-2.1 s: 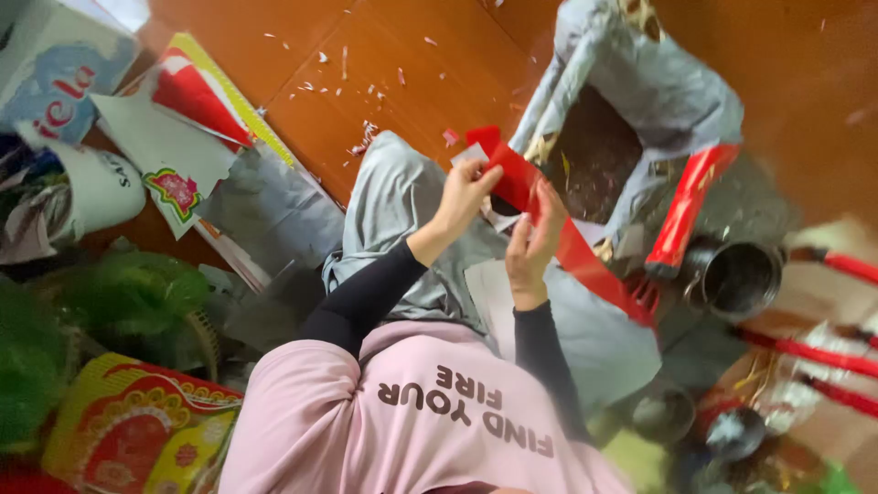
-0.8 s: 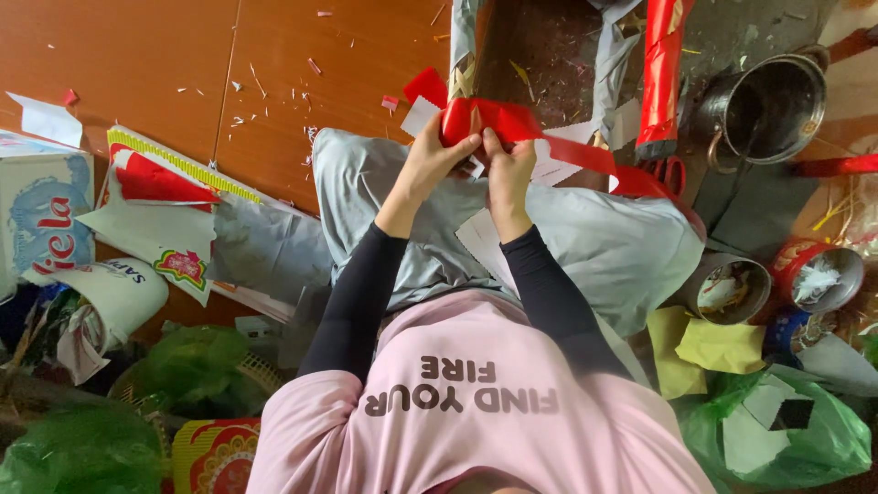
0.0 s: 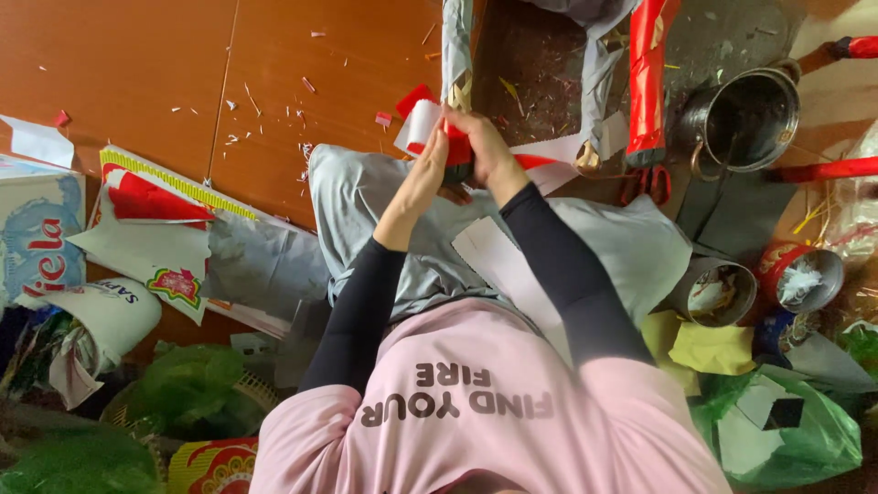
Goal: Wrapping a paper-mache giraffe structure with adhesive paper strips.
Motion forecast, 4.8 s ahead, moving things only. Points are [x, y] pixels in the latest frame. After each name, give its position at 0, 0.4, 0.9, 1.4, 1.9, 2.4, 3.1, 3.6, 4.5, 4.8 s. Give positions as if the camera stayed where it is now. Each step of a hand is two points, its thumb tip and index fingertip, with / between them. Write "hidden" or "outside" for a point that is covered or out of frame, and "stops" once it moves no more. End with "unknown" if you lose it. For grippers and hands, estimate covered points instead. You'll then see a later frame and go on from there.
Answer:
paper-mache giraffe frame: [583, 14] [572, 7] outside outside outside outside outside [550, 0] outside outside
red paper strip with white back: [473, 148] [406, 111] [459, 70] [478, 96] [528, 138] [503, 139] [413, 36] [492, 91] [408, 94] [472, 26]
left hand: [443, 133]/[452, 116] [377, 82]/[332, 43] [504, 125]/[501, 70] [468, 145]/[436, 106] [457, 130]/[434, 106] [454, 150]/[427, 100] [471, 82]/[456, 13] [463, 137]/[439, 105] [423, 99]/[368, 46] [492, 73]/[509, 5]
right hand: [448, 108]/[438, 121] [450, 123]/[445, 116] [490, 145]/[496, 142] [523, 125]/[513, 127] [462, 135]/[451, 136] [442, 105]/[428, 108] [437, 138]/[454, 107] [474, 126]/[464, 126] [450, 91]/[439, 87] [456, 112]/[467, 92]

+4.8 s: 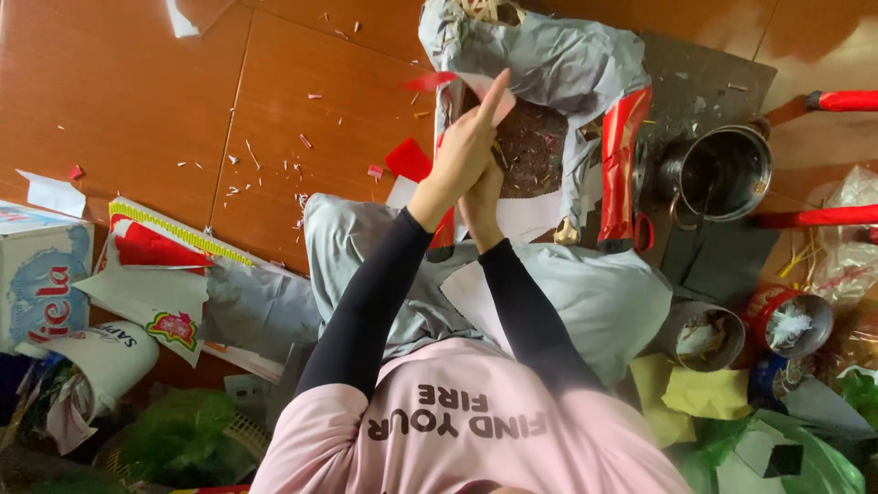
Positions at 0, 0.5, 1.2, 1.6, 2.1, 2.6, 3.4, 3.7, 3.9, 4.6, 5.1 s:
paper-mache giraffe frame: [542, 58] [542, 65] [551, 62] [552, 69] [552, 67] [539, 72] [532, 83] [530, 85] [525, 84] [524, 91] [534, 81]
red paper strip with white back: [466, 89] [470, 131] [439, 155] [392, 66] [507, 119] [440, 205] [437, 180] [432, 183] [431, 184] [431, 181] [437, 154]
thin glue stick: hidden [725, 202] [725, 202] [725, 202] [725, 202] [725, 202] [677, 225] [678, 231] [709, 216] [673, 245] [499, 148]
left hand: [485, 126]/[496, 72] [464, 165]/[431, 133] [474, 180]/[436, 128] [421, 99]/[386, 44] [457, 142]/[446, 115] [455, 151]/[441, 127] [442, 103]/[440, 110] [441, 100]/[438, 108] [438, 99]/[434, 107] [445, 101]/[437, 105] [426, 103]/[437, 83]
right hand: [454, 158]/[464, 142] [508, 146]/[496, 148] [443, 127]/[436, 130] [439, 138]/[462, 105] [479, 137]/[472, 136] [441, 119]/[438, 132] [665, 189]/[679, 183] [670, 225]/[690, 227] [694, 238]/[708, 222] [683, 260]/[672, 256] [543, 191]/[541, 173]

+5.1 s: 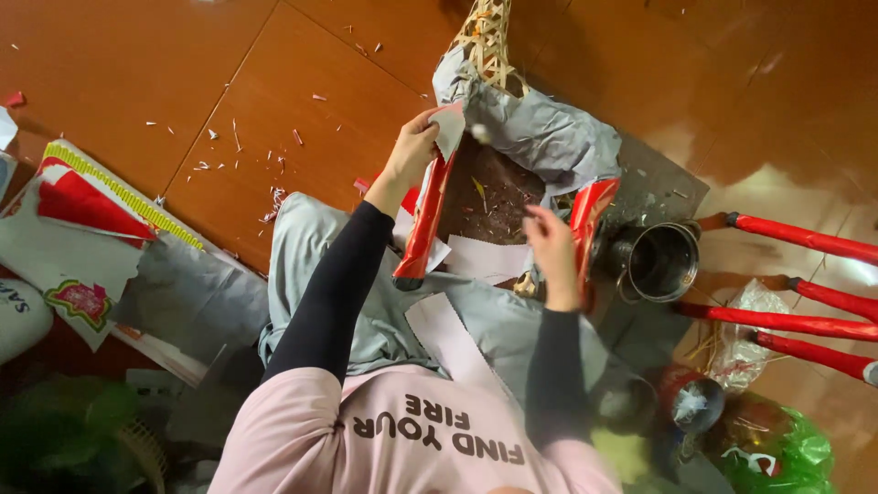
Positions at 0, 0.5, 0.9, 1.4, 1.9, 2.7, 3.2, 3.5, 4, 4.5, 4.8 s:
paper-mache giraffe frame: [532, 130] [532, 133] [530, 131] [528, 129] [527, 121] [529, 131] [536, 144] [570, 105] [400, 19] [365, 62] [335, 92]
red paper strip with white back: [436, 172] [436, 173] [435, 167] [448, 160] [449, 160] [433, 204] [444, 211] [507, 162] [498, 157] hidden hidden
thin glue stick: [505, 172] [503, 158] [664, 286] [665, 275] stops
left hand: [437, 125]/[450, 111] [439, 143]/[446, 111] [442, 143]/[449, 101] [446, 108]/[455, 103] [467, 144]/[445, 116] [409, 231]/[395, 200] [400, 233]/[413, 226] [404, 239]/[410, 226] [438, 238]/[446, 191] [424, 192]/[426, 187] [412, 213]/[428, 215]
right hand: [526, 222]/[527, 207] [533, 188]/[533, 173] [665, 322]/[672, 319] [448, 177]/[441, 186] [476, 144]/[468, 142] [462, 126]/[452, 120] [431, 263]/[432, 227] [486, 234]/[483, 211] [508, 249]/[503, 230] [502, 275]/[493, 265] [492, 273]/[482, 263]

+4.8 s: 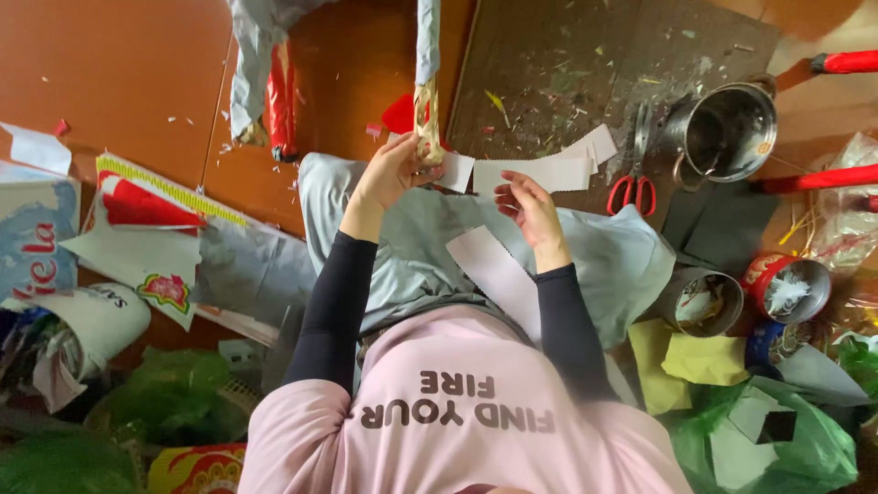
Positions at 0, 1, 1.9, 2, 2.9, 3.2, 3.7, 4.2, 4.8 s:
paper-mache giraffe frame: [309, 11] outside stops
black paper sheet: [720, 226] [720, 226] [720, 226] [720, 226] [726, 201] [737, 205] [786, 212] [569, 158] [514, 160]
black paper sheet: hidden hidden hidden hidden hidden hidden [824, 214] [595, 149] [602, 267]
left hand: [409, 135]/[428, 134] [463, 287]/[449, 293] [458, 240]/[462, 238] [452, 215]/[458, 214] [458, 218]/[463, 215] [458, 217]/[464, 215] [501, 222]/[506, 214] [537, 185]/[548, 174] [483, 168]/[496, 154]
right hand: [514, 184]/[503, 176] [562, 408]/[507, 397] [710, 224]/[707, 224] [701, 228]/[701, 231] [704, 221]/[710, 231] [737, 237]/[747, 229] [757, 233]/[760, 239] [557, 189]/[562, 188] [625, 188]/[584, 177]

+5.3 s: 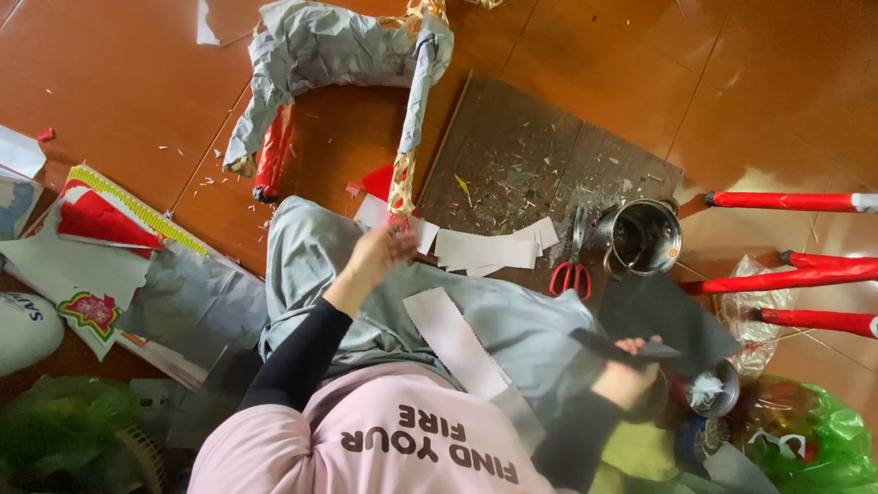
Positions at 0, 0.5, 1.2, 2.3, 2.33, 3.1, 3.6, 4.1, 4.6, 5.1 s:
paper-mache giraffe frame: [350, 48] [356, 78] [399, 156] [399, 156] [399, 156] [399, 156] [402, 159] [401, 151] [400, 151] [405, 93]
black paper sheet: [624, 347] [583, 327] [482, 296] [447, 253] [448, 253] [446, 233] [453, 229] [455, 244] [464, 253] [459, 254]
left hand: [387, 221]/[404, 221] [416, 216]/[418, 203] [467, 338]/[475, 277] [410, 252]/[425, 259] [410, 250]/[425, 256] [438, 255]/[437, 236] [441, 220]/[449, 222] [459, 219]/[431, 204] [466, 231]/[455, 215] [466, 226]/[462, 217]
right hand: [658, 344]/[657, 338] [592, 323]/[597, 307] [512, 277]/[520, 267] [483, 269]/[496, 235] [484, 270]/[497, 234] [468, 236]/[477, 237] [466, 224]/[475, 224] [458, 230]/[464, 231] [504, 248]/[496, 242] [460, 247]/[463, 245]

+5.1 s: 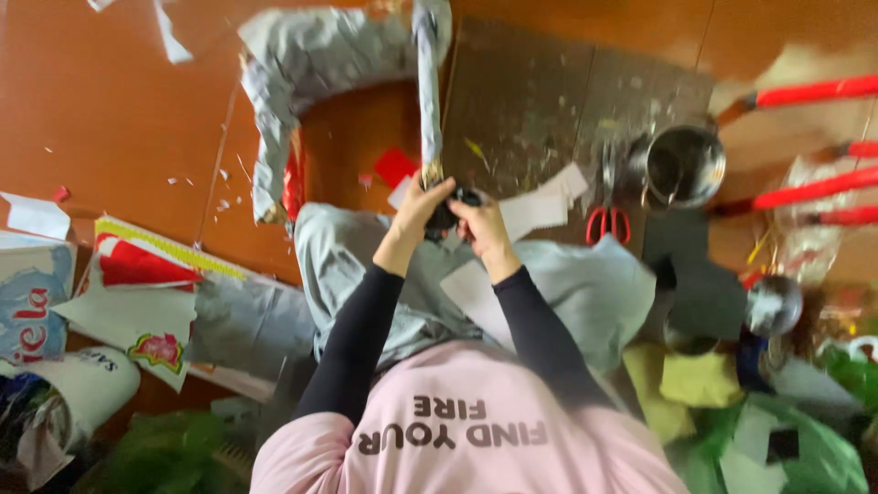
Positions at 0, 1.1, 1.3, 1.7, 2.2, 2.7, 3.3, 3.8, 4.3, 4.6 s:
paper-mache giraffe frame: [343, 48] [320, 108] [344, 118] [345, 82] [381, 45] [377, 44] [369, 116] stops
red paper strip with white back: hidden hidden hidden [436, 154] [451, 166] [453, 154] hidden hidden hidden hidden
red paper strip with white back: [477, 299] [477, 299] [485, 312] [514, 267] [671, 168] [643, 174] [550, 216] [529, 201] [540, 202] [542, 205]
black paper sheet: [450, 210] [430, 208] [433, 214] [427, 216] [430, 224] [437, 224] [438, 232] [444, 237] stops
left hand: [451, 179]/[446, 169] [443, 194]/[440, 181] [446, 194]/[430, 169] [438, 199]/[432, 174] [442, 208]/[438, 186] [445, 196]/[449, 189] [402, 180]/[431, 176] [420, 209]/[426, 212] [423, 207]/[431, 211] [426, 209]/[415, 196]
right hand: [452, 201]/[456, 199] [477, 272]/[489, 245] [481, 297]/[486, 265] [519, 262]/[516, 258] [682, 145]/[688, 141] [657, 154]/[659, 126] [443, 220]/[430, 197] [478, 233]/[471, 248] [482, 212]/[483, 206] [482, 212]/[484, 205]

